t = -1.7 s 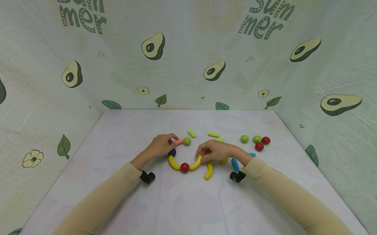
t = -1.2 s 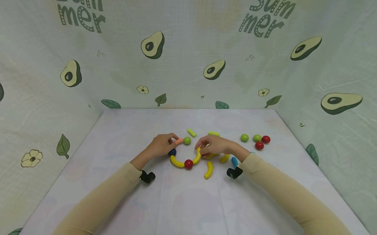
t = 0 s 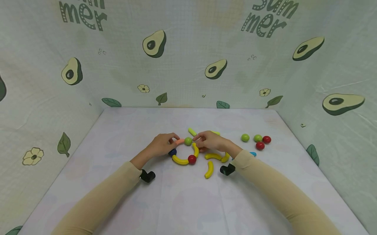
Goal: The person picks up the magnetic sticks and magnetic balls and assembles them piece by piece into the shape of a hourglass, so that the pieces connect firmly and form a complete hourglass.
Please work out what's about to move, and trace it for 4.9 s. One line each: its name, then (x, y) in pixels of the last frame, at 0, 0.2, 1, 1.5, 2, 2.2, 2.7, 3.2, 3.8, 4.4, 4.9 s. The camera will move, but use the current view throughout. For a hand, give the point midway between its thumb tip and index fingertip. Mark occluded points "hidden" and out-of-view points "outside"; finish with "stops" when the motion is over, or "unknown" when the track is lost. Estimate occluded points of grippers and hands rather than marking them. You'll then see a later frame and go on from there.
right hand: (195, 144) (194, 144) (193, 143) (193, 142) (199, 140) (204, 136) (200, 131) (194, 131) (200, 136) (201, 137) (194, 133)

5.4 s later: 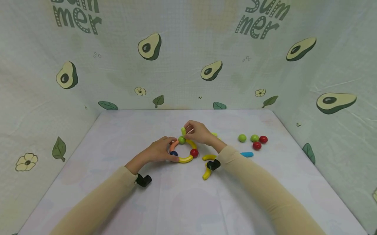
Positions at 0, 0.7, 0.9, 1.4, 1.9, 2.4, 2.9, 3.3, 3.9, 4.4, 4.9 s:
short lime green magnetic stick: (184, 132) (181, 132) (179, 132) (179, 133) (178, 133) (178, 134) (178, 134) (178, 133) (177, 135) stops
short lime green magnetic stick: (214, 134) (214, 134) (214, 134) (214, 134) (214, 134) (214, 134) (212, 134) (211, 134) (211, 134) (202, 133) (195, 136)
left hand: (179, 151) (176, 151) (176, 151) (177, 151) (175, 151) (175, 139) (178, 134) (178, 134) (177, 135) stops
right hand: (185, 134) (181, 134) (180, 134) (179, 134) (178, 135) (180, 134) (204, 132) (212, 134) (212, 135) (203, 135) (196, 137)

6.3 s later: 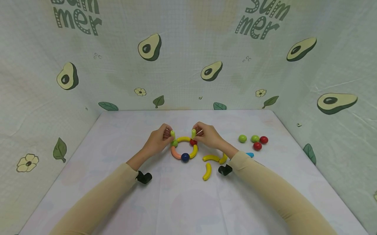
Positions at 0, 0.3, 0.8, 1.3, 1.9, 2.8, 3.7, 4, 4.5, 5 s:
short lime green magnetic stick: (218, 144) (218, 144) (218, 144) (218, 143) (215, 144) (194, 144) (186, 149) stops
right hand: (194, 135) (195, 135) (210, 139) (218, 145) (215, 146) (194, 146) (186, 152) (186, 152) (207, 144) (238, 134)

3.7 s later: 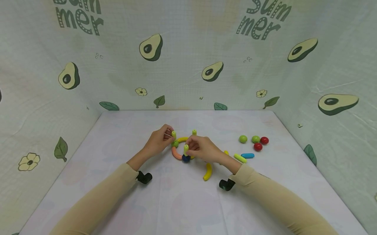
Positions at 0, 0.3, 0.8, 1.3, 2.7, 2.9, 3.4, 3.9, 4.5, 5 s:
green magnetic ball: (243, 139) (243, 139) (243, 139) (243, 139) (223, 132) (213, 129) (196, 127) (193, 127) (187, 129) (185, 131)
right hand: (187, 152) (187, 152) (208, 144) (238, 134) (224, 133) (213, 131) (195, 128) (193, 129) (188, 130) (185, 132)

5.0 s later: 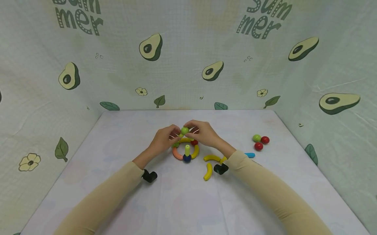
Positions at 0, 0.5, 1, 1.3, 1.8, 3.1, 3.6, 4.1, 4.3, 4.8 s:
left hand: (181, 136) (181, 136) (184, 141) (186, 142) (186, 141) (186, 143) (186, 141) stops
right hand: (185, 132) (186, 132) (187, 132) (188, 132) (188, 132) (189, 139) (189, 138) (191, 137) (198, 137) (225, 145)

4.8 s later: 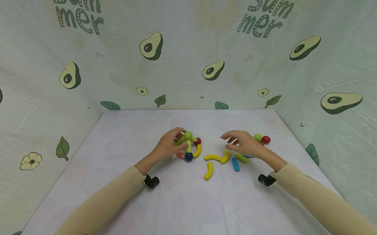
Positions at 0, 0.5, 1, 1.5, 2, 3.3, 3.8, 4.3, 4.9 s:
lime green magnetic stick: (242, 157) (242, 157) (241, 157) (240, 156) (240, 156) (199, 128) (190, 125) stops
left hand: (188, 140) (188, 140) (188, 140) (188, 139) (187, 137) (187, 136) (187, 136) (186, 136) (187, 128)
right hand: (225, 144) (240, 152) (242, 157) (241, 158) (240, 158) (200, 129) (191, 125) stops

